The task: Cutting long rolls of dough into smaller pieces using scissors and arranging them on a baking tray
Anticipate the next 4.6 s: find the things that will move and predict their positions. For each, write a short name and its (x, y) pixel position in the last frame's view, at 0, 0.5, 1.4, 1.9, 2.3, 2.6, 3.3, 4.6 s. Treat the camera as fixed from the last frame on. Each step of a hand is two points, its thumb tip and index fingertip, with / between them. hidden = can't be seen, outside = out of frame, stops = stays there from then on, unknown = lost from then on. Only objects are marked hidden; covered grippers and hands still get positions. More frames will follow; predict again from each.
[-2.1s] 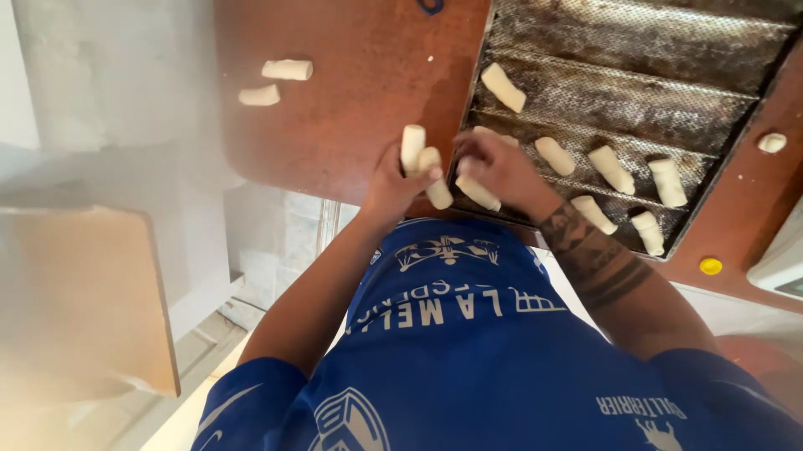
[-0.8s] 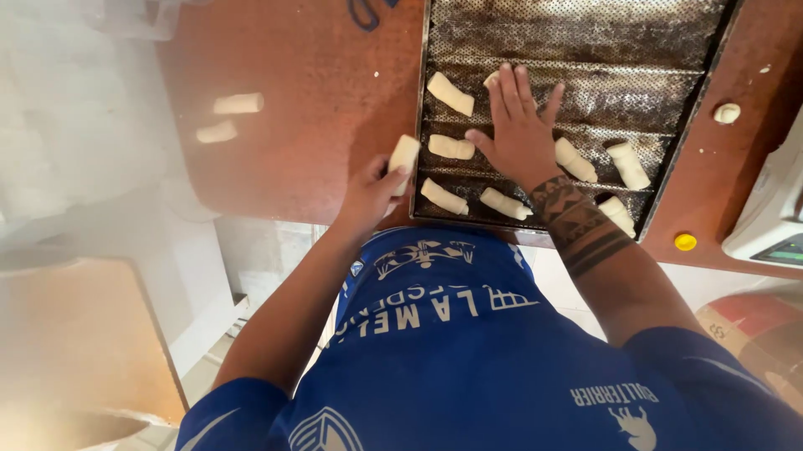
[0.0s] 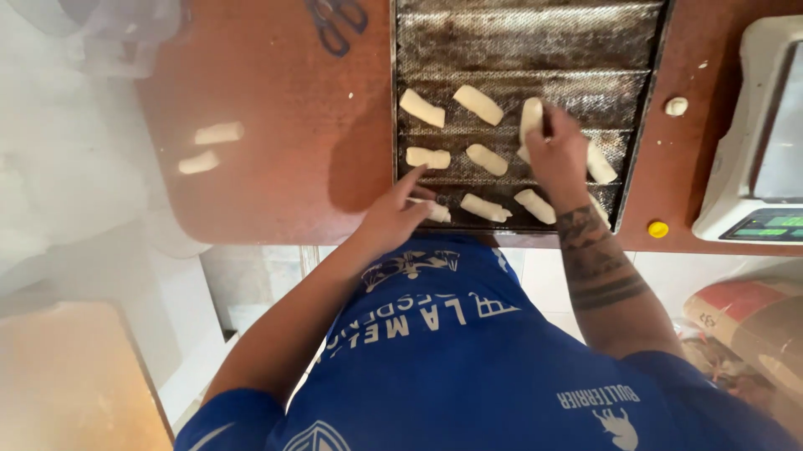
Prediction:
short dough piece: (531, 123) (530, 88) (534, 98) stops
short dough piece: (218, 133) (218, 133) (218, 133) (218, 133) (225, 125) (270, 143) (589, 149) (583, 89)
short dough piece: (198, 163) (198, 163) (198, 163) (210, 149) (228, 145) (244, 142) (418, 199) (420, 198)
left hand: (433, 206)/(426, 163) (341, 209)/(335, 194) (326, 203)/(317, 185) (228, 161)/(207, 143) (212, 138)/(212, 109) (266, 152)/(266, 143) (439, 214)/(436, 185) (463, 194)/(446, 179)
right hand: (526, 135)/(537, 115) (544, 101)/(545, 77) (529, 116)/(555, 85) (384, 188)/(387, 174) (392, 212)/(395, 198) (366, 201)/(367, 192) (609, 146)/(577, 124) (555, 135)/(598, 86)

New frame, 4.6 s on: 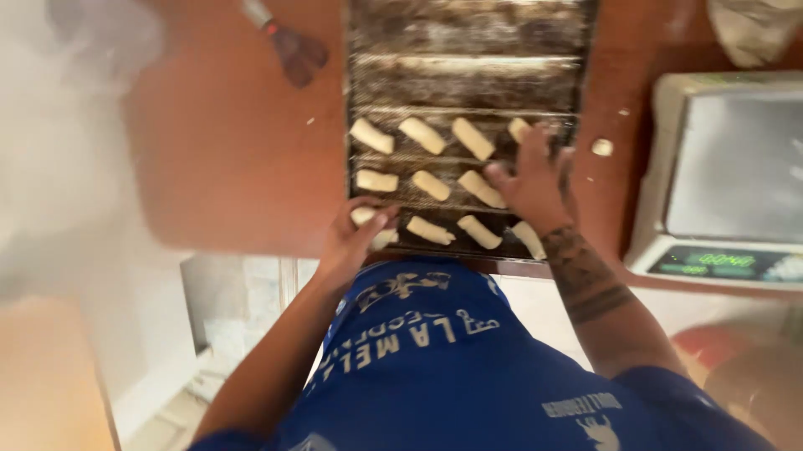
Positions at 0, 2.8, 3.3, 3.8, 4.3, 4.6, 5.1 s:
short dough piece: (521, 130) (463, 139) stops
short dough piece: (365, 217) (299, 85) stops
right hand: (494, 169)/(529, 128) (587, 320)/(575, 315) (548, 362)/(536, 356) outside outside outside outside

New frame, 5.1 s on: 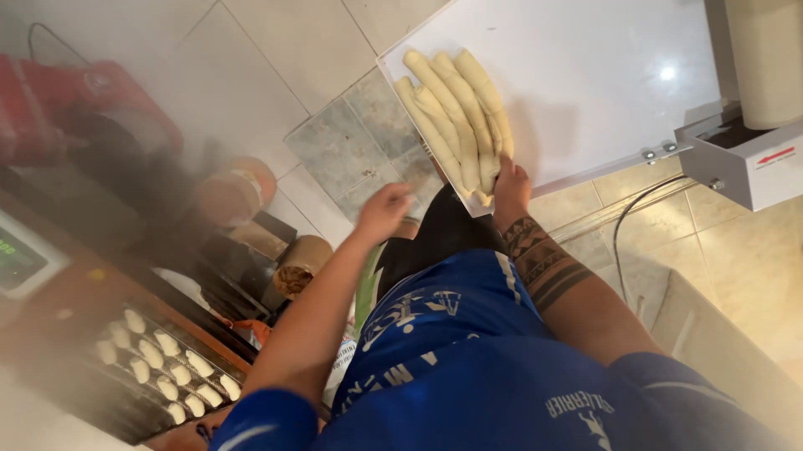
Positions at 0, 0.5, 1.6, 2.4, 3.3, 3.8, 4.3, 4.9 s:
long dough roll: (492, 103) (494, 105) (467, 93) (249, 369) (281, 434) (280, 429) (279, 423) (241, 450)
long dough roll: (472, 110) (474, 112) (444, 104) (253, 403) (283, 443) (277, 440) stops
long dough roll: (457, 118) (456, 113) (416, 102) (247, 434) outside outside outside outside
left hand: (411, 199)/(409, 187) (480, 174)/(471, 173) (424, 74)/(421, 64) outside/(179, 430) (328, 439)/(328, 449) (309, 450)/outside outside/(295, 448) outside
right hand: (504, 156)/(496, 172) (485, 157)/(491, 162) (485, 166)/(463, 128) (282, 381)/(285, 355) (249, 433)/(244, 417) (245, 434)/(240, 420) (264, 434)/(255, 421) outside

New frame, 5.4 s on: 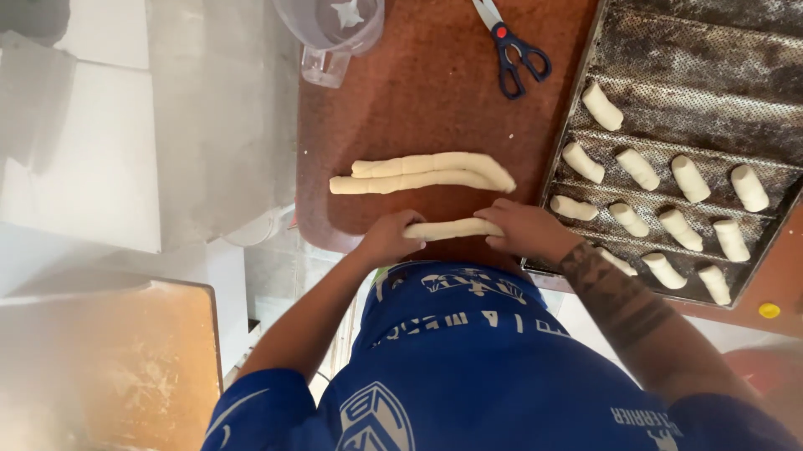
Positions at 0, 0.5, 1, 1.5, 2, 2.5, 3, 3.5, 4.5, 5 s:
blue-handled scissors: (506, 40) (510, 52) (504, 234) (452, 286) (441, 260) (482, 283) (482, 258) (505, 249) (452, 228) (404, 204)
long dough roll: (452, 228) (455, 225) (453, 221) (466, 223) (467, 224) (478, 222) (486, 224) (499, 227) stops
left hand: (424, 246)/(424, 221) (392, 257)/(378, 233) (417, 238)/(414, 218) (420, 243)/(417, 225) (418, 242)/(417, 226) (453, 234)/(460, 215) (455, 237)/(464, 223) (410, 217)/(408, 205) (370, 182)/(379, 181) (388, 172)/(388, 164)
right hand: (486, 242)/(477, 213) (494, 86)/(532, 58) (507, 252)/(510, 239) (472, 307)/(450, 302) (442, 277)/(440, 280) (479, 299)/(474, 292) (476, 277)/(477, 280) (489, 271)/(492, 259) (440, 250)/(443, 238) (415, 217)/(390, 227)

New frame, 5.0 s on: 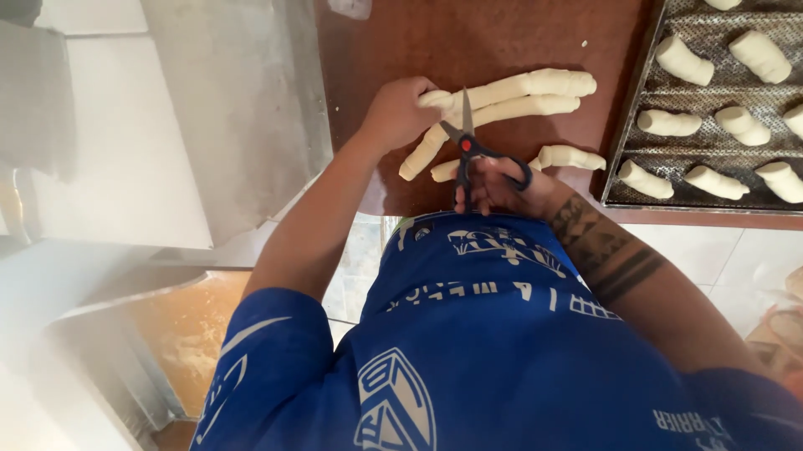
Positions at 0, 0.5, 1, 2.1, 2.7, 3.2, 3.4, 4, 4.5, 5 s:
blue-handled scissors: (469, 148) (527, 131) (520, 168) (520, 142) (517, 148) (520, 108) (559, 125) (479, 172) (508, 155) (496, 139)
long dough roll: (504, 89) (518, 82) (533, 81) (559, 73) (585, 53) (573, 51) stops
long dough roll: (483, 115) (483, 115) (483, 115) (483, 115) (483, 115) (483, 115) (483, 115) (484, 91) (496, 86) (507, 81)
short dough piece: hidden (368, 99) (393, 96) stops
left hand: (441, 112)/(437, 102) (433, 103)/(426, 68) (476, 86)/(475, 75) (481, 56)/(483, 5) (585, 42)/(578, 37) (576, 24)/(565, 9) (526, 20)/outside (426, 156)/(415, 140) (431, 145)/(412, 116) (453, 128)/(452, 109)
right hand: (486, 162)/(452, 178) (522, 148)/(505, 151) (531, 186)/(516, 180) (553, 152)/(531, 154) (577, 162)/(534, 155) (570, 119)/(549, 125) (600, 139)/(573, 134) (475, 192)/(478, 202) (492, 183)/(493, 190) (487, 153)/(492, 172)

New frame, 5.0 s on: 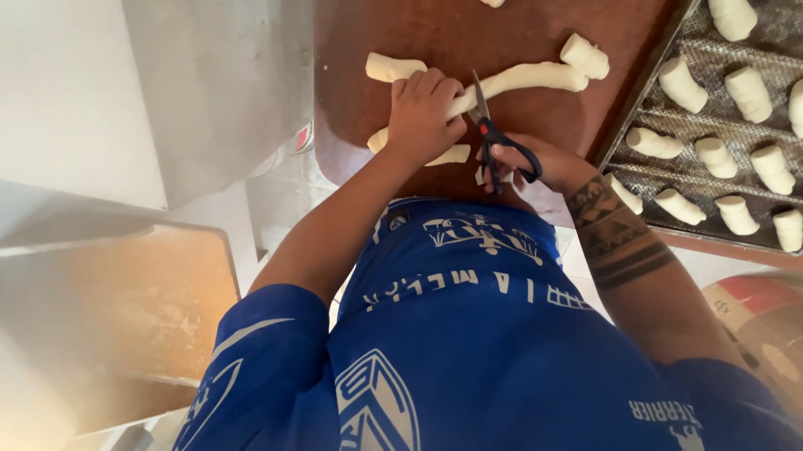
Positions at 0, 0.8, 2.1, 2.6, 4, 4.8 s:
blue-handled scissors: (487, 132) (535, 125) (548, 113) stops
long dough roll: (585, 56) (585, 56) (578, 53) (761, 38) (790, 0) (790, 0)
long dough roll: (514, 78) (545, 80) (539, 64) (539, 64) (530, 66) outside
short dough piece: hidden hidden (497, 153) (558, 101) outside outside
left hand: (452, 118)/(454, 97) (507, 98)/(512, 77) (491, 163)/(495, 132) (548, 117)/(554, 91) (566, 97)/(560, 71) (760, 135)/(783, 73)
right hand: (486, 153)/(486, 171) (541, 139)/(519, 153) (568, 75)/(592, 49) (770, 51)/(790, 34) outside outside

